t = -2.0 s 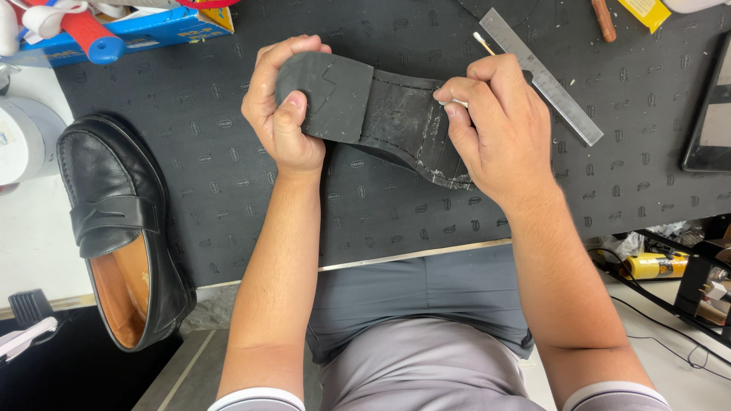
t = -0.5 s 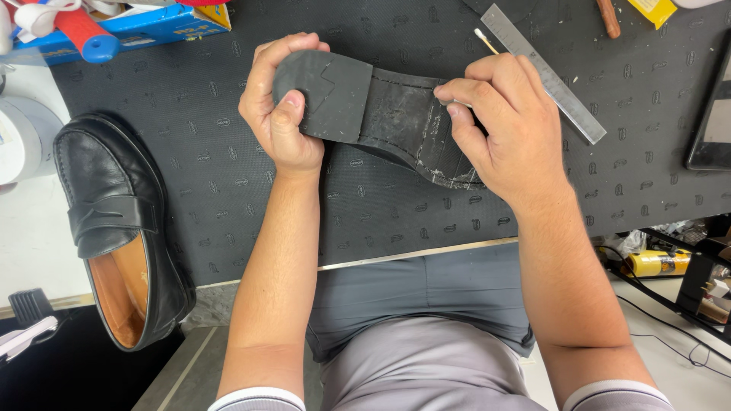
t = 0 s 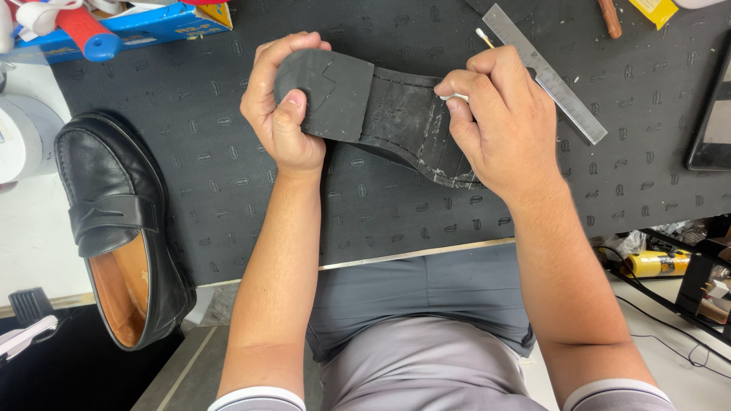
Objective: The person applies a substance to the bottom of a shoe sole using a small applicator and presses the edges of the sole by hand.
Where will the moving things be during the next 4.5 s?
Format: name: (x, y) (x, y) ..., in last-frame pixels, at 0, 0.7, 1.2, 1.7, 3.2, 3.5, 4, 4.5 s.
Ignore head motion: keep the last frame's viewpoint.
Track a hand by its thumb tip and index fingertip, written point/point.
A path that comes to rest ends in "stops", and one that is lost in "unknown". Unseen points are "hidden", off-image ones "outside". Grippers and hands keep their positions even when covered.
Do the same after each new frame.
black loafer with worn, glue-marked sole: (394, 116) (397, 121) (397, 128) stops
small thin white-handled applicator tool: (456, 98) (491, 98) (489, 107) hidden hidden hidden hidden hidden
left hand: (298, 94)/(312, 43) (317, 94)/(310, 43) (424, 125)/(427, 118) (431, 102)/(433, 111) (432, 119)/(433, 123) (424, 111)/(424, 113) (423, 104)/(419, 97) (425, 83)/(418, 69)
right hand: (451, 101)/(453, 95) (468, 103)/(473, 91) (463, 107)/(470, 92) (477, 103)/(473, 101) (509, 110)/(487, 108) (522, 108)/(495, 108) (527, 110)/(495, 110) (529, 107)/(498, 108)

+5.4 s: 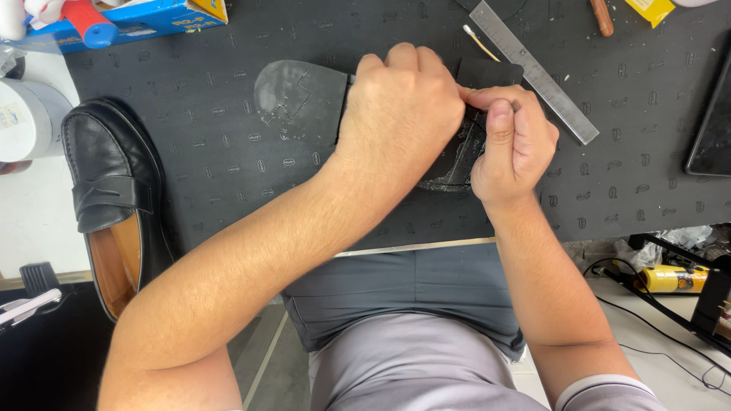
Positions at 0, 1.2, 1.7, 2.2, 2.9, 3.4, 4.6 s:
black loafer with worn, glue-marked sole: (379, 121) (380, 121) (382, 122) (383, 124) (356, 139) (361, 140) (381, 156)
left hand: (416, 97)/(409, 100) (420, 104)/(412, 109) (420, 93)/(410, 82) (402, 72)/(395, 60) (387, 102)/(385, 100) (399, 100)/(396, 81) (407, 128)/(392, 95)
right hand: (501, 97)/(478, 99) (497, 97)/(477, 99) (505, 103)/(480, 103) (503, 102)/(480, 104) (467, 104)/(448, 103) (473, 101)/(452, 103) (457, 95)/(449, 90)

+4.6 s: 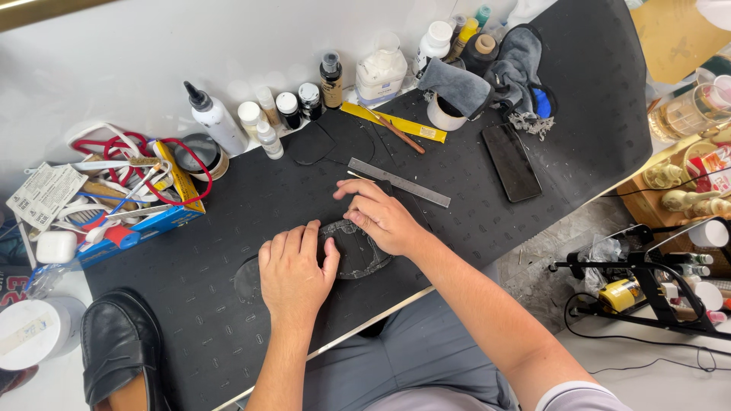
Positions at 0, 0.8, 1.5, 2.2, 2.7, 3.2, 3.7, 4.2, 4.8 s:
black loafer with worn, glue-marked sole: (318, 258) (323, 258) (320, 236) (318, 227) (317, 221) stops
small thin white-handled applicator tool: hidden hidden (365, 221) (348, 215) (373, 226) (372, 222) stops
left hand: (329, 237)/(315, 222) (336, 280)/(311, 226) (316, 231)/(259, 198) (317, 209)/(273, 183) (304, 201)/(277, 188) (305, 202)/(282, 196) stops
right hand: (346, 210)/(343, 209) (348, 208)/(339, 197) (372, 223)/(368, 217) (353, 214)/(349, 209) (360, 226)/(354, 222) (359, 224)/(354, 218) (355, 224)/(352, 219) (353, 226)/(361, 225) (359, 222)/(360, 220)

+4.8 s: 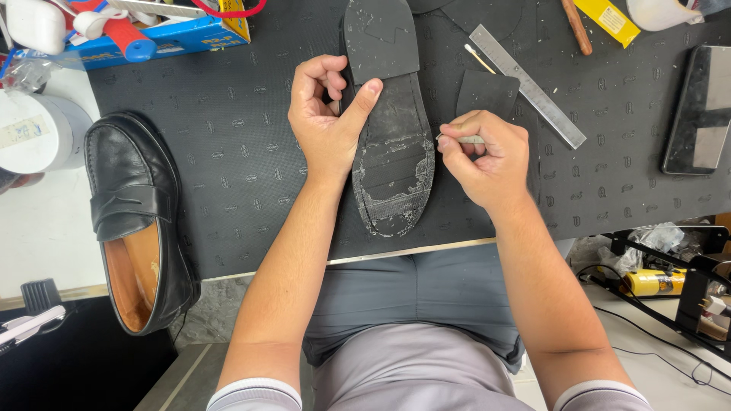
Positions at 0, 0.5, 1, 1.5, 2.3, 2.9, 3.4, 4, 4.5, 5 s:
black loafer with worn, glue-marked sole: (389, 118) (390, 118) (394, 115) (392, 94) (366, 96) (369, 96) stops
small thin white-handled applicator tool: (464, 139) (459, 143) (460, 154) (470, 157) (460, 164) stops
left hand: (378, 85)/(345, 64) (377, 86)/(345, 64) (382, 83)/(341, 53) (356, 76)/(330, 57) (385, 184)/(383, 178) (398, 171)/(415, 151) (387, 177)/(391, 168) (387, 167)/(400, 147) (384, 174)/(384, 170) (397, 180)/(389, 173)
right hand: (443, 137)/(447, 134) (438, 141)/(440, 137) (436, 151)/(444, 151) (435, 163)/(447, 120) (423, 148)/(432, 104) (428, 146)/(434, 105) (427, 143)/(436, 102) (428, 146)/(435, 107) (428, 140)/(436, 99) (425, 139)/(434, 96)

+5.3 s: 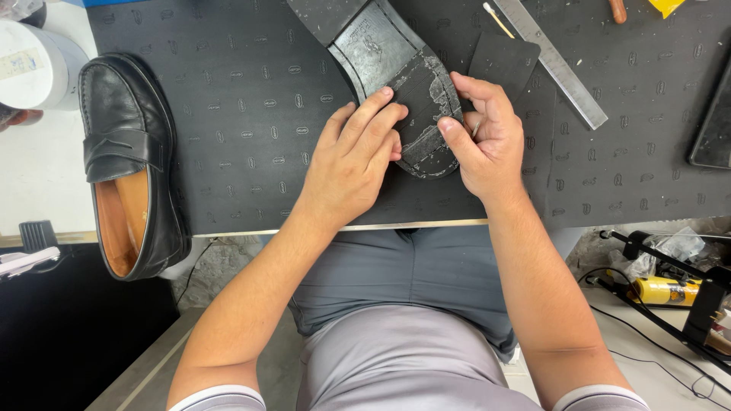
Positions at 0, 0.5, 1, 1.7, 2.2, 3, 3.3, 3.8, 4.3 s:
black loafer with worn, glue-marked sole: (380, 59) (385, 60) (383, 60) (388, 57) (444, 47) (472, 12) (473, 15) stops
small thin white-handled applicator tool: (475, 131) (476, 131) (474, 130) (476, 126) (486, 149) (498, 95) stops
left hand: (395, 142)/(390, 137) (402, 157)/(394, 138) (401, 141)/(393, 143) (418, 168)/(364, 111) (420, 158)/(400, 98) (421, 79)/(421, 70) (416, 75)/(415, 76) (407, 71)/(411, 69) (428, 88)/(433, 60)
right hand: (445, 119)/(456, 77) (448, 117)/(458, 78) (445, 118)/(456, 78) (449, 116)/(457, 69) (456, 127)/(483, 61) (470, 64)/(512, 7) stops

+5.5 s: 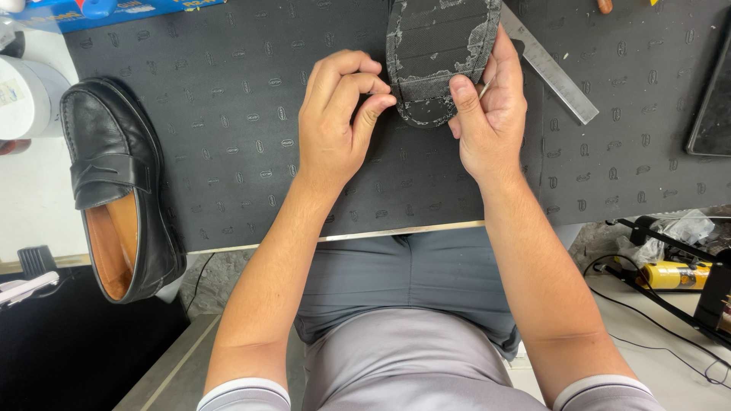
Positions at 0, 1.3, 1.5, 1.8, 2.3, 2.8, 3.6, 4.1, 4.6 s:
black loafer with worn, glue-marked sole: (445, 21) (447, 24) (448, 25) (449, 25) (450, 24) (433, 26) (422, 27) stops
left hand: (398, 93)/(383, 88) (385, 73)/(385, 79) (393, 86)/(400, 75) (404, 81)/(396, 83) (396, 79)/(393, 80) (426, 85)/(422, 71) (418, 84)/(411, 83) (422, 86)/(416, 69) (419, 80)/(415, 75)
right hand: (456, 69)/(489, 17) (453, 64)/(486, 5) (452, 63)/(488, 3) (454, 62)/(490, 4) (457, 67)/(494, 10) (447, 81)/(488, 8) (442, 99)/(480, 16) stops

